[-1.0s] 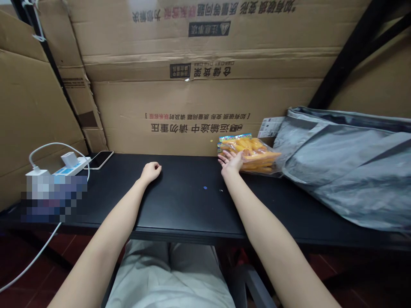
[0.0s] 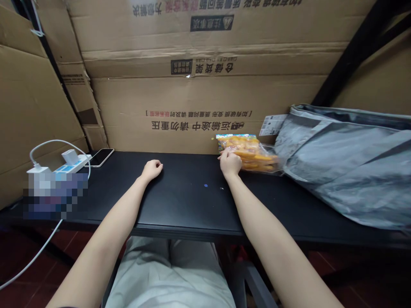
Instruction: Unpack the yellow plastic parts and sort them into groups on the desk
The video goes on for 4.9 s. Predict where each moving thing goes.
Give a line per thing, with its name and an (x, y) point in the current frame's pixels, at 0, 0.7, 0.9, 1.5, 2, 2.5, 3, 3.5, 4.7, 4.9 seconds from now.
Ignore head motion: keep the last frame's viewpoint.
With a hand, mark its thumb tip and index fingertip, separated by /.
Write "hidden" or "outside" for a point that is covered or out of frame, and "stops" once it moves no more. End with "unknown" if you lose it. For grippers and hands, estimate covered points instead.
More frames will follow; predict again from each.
clear plastic bag with blue header: (240, 145) (232, 148) (222, 150) (184, 160) (183, 159) (185, 158) (187, 158) (187, 160) (180, 158) (179, 158)
left hand: (161, 165)/(162, 169) (161, 165)/(162, 169) (161, 165)/(162, 168) (165, 170)/(167, 164) (167, 169)/(167, 169) (172, 169)/(173, 171) (182, 172)/(182, 174) (169, 170)/(173, 166) (163, 161)/(165, 162) (162, 159)/(164, 160)
right hand: (224, 147)/(218, 156) (210, 152)/(211, 157) (202, 154)/(203, 160) (186, 161)/(184, 170) (188, 161)/(185, 169) (186, 167)/(184, 163) (182, 170)/(176, 161) (180, 170)/(175, 165) (187, 163)/(182, 162) (185, 163)/(181, 162)

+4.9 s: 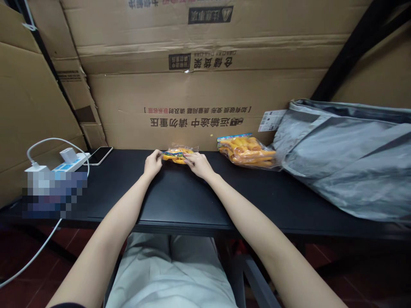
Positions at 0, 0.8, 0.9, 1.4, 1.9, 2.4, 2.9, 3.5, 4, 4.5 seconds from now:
left hand: (162, 156)/(163, 157) (169, 154)/(166, 153) (171, 159)/(168, 153) (170, 155)/(168, 156) (168, 151)/(167, 152) (171, 155)/(170, 157) (170, 150)/(168, 152) (175, 160)/(171, 156) (172, 155)/(169, 153) (175, 155)/(174, 155)
right hand: (184, 160)/(180, 160) (186, 156)/(188, 160) (186, 157)/(187, 159) (184, 156)/(187, 157) (188, 151)/(187, 153) (185, 151)/(183, 153) (187, 150)/(182, 149) (190, 145)/(185, 149) (186, 147)/(183, 149) (191, 145)/(185, 144)

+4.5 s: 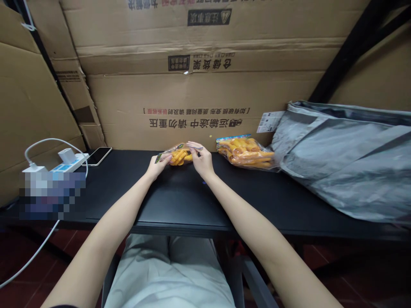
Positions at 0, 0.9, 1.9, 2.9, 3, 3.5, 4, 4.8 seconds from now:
clear plastic bag with blue header: (178, 154) (181, 144) (172, 157) (179, 165) (178, 163) (175, 158) (182, 155) (175, 164)
left hand: (173, 156)/(173, 155) (169, 149)/(167, 138) (158, 151)/(155, 148) (163, 152)/(164, 155) (160, 151)/(162, 154) (155, 150)/(159, 152) (165, 151)/(164, 160) (158, 149)/(157, 157)
right hand: (189, 146)/(184, 145) (200, 147)/(185, 131) (196, 147)/(184, 154) (196, 145)/(194, 152) (195, 146)/(193, 152) (192, 154)/(192, 158) (200, 148)/(197, 151) (192, 158)/(194, 161)

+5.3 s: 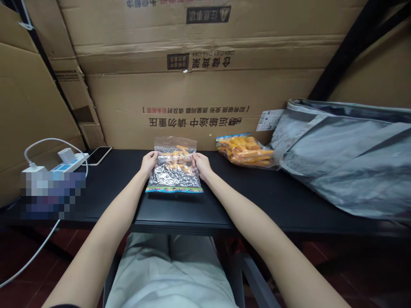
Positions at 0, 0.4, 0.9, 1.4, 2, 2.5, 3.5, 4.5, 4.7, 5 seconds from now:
clear plastic bag with blue header: (175, 165) (183, 161) (190, 150) (189, 147) (146, 126) (110, 151) (103, 155) stops
bunch of yellow plastic horn parts: (180, 160) (180, 160) (180, 160) (180, 160) (180, 160) (179, 158) (185, 156) stops
left hand: (160, 150)/(161, 154) (166, 155)/(164, 147) (181, 169)/(197, 164) (177, 168)/(193, 163) (141, 153)/(151, 145) (118, 164)/(119, 163) (118, 165)/(120, 163) (168, 160)/(169, 153) (177, 162)/(179, 157) (177, 159)/(179, 155)
right hand: (191, 149)/(193, 158) (201, 145)/(199, 151) (215, 148)/(212, 146) (216, 145)/(211, 143) (202, 145)/(197, 147) (175, 172)/(174, 164) (185, 165)/(181, 158) (185, 163)/(182, 154) (194, 156)/(191, 153) (198, 160)/(198, 161)

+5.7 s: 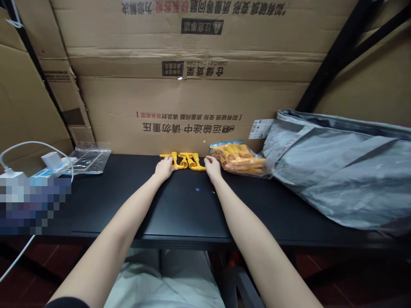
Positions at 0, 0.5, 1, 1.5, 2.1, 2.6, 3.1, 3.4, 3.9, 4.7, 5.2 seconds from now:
clear bag of yellow parts: (238, 157) (238, 157) (233, 158) (213, 161) (163, 156) (164, 157) (171, 161) (171, 160) (167, 160) (173, 160) (168, 160)
bunch of yellow plastic horn parts: (184, 161) (194, 166) stops
left hand: (177, 169)/(175, 160) (175, 167)/(173, 158) (165, 166)/(166, 159) (174, 176)/(175, 171) (166, 165)/(170, 161) (144, 153)/(149, 148) (152, 159)/(156, 156) (156, 158)/(150, 151) (157, 156)/(154, 150) (152, 154)/(149, 153) (154, 158)/(148, 149)
right hand: (205, 159)/(203, 156) (233, 159)/(221, 155) (214, 152)/(208, 159) (188, 155)/(185, 161) (167, 166)/(160, 175) (172, 162)/(169, 175) (177, 164)/(174, 175) (176, 163)/(173, 172) (180, 164)/(178, 157) (172, 168)/(169, 159) (179, 168)/(169, 155)

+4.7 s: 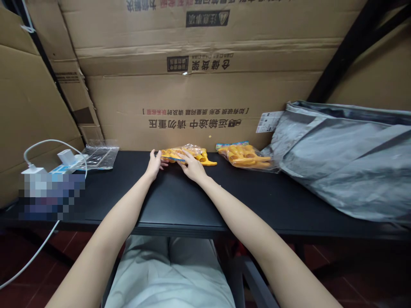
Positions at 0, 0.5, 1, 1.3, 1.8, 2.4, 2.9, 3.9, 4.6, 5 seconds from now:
clear bag of yellow parts: (180, 155) (174, 155) (175, 153) (176, 152) (179, 154) (178, 151) (175, 154) (174, 152) (165, 136) (172, 128)
left hand: (159, 150)/(155, 149) (161, 154)/(155, 145) (161, 150)/(156, 140) (157, 146)/(160, 142) (167, 148)/(165, 156) (165, 149)/(162, 142) (169, 152)/(167, 156) (166, 151)/(166, 150) (168, 151)/(151, 139) (169, 156)/(154, 142)
right hand: (179, 162)/(176, 154) (186, 163)/(175, 151) (183, 154)/(178, 150) (187, 150)/(185, 146) (187, 148)/(184, 152) (187, 146)/(182, 148) (182, 154)/(180, 148) (185, 149)/(181, 148) (172, 125)/(171, 126) (183, 111)/(179, 112)

